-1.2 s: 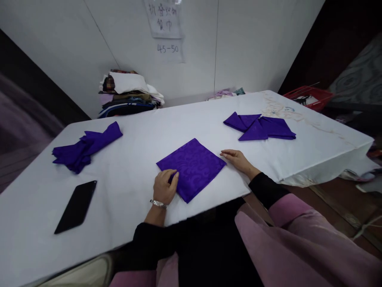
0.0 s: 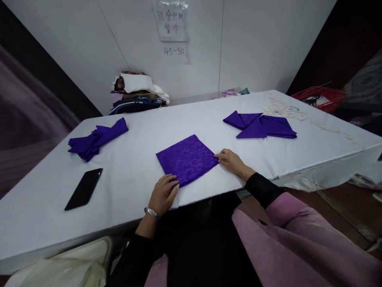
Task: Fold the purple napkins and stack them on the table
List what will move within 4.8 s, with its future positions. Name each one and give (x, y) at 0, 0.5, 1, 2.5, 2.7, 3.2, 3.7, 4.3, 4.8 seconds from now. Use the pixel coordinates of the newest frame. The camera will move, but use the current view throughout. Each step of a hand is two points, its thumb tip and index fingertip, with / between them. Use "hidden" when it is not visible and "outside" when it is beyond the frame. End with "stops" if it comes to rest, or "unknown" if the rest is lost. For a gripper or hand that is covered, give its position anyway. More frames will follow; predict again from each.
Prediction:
left hand: (178, 185)/(181, 183) (179, 186)/(182, 184) (182, 190)/(183, 188) (175, 157)/(171, 151) (177, 156)/(168, 152) (180, 158)/(168, 152) (180, 158)/(169, 151) (184, 174)/(178, 163) unknown
right hand: (219, 161)/(213, 158) (219, 159)/(215, 160) (221, 163)/(216, 162) (172, 160)/(170, 151) (173, 159)/(170, 151) (187, 147)/(191, 139) (189, 163)/(189, 150) (189, 166)/(188, 154) (214, 162)/(212, 151)

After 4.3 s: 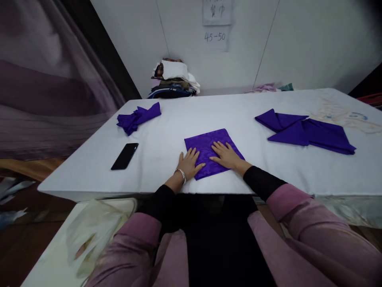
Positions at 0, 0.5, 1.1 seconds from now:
right hand: (210, 157)/(211, 146) (236, 159)/(236, 147) (195, 149)/(196, 140)

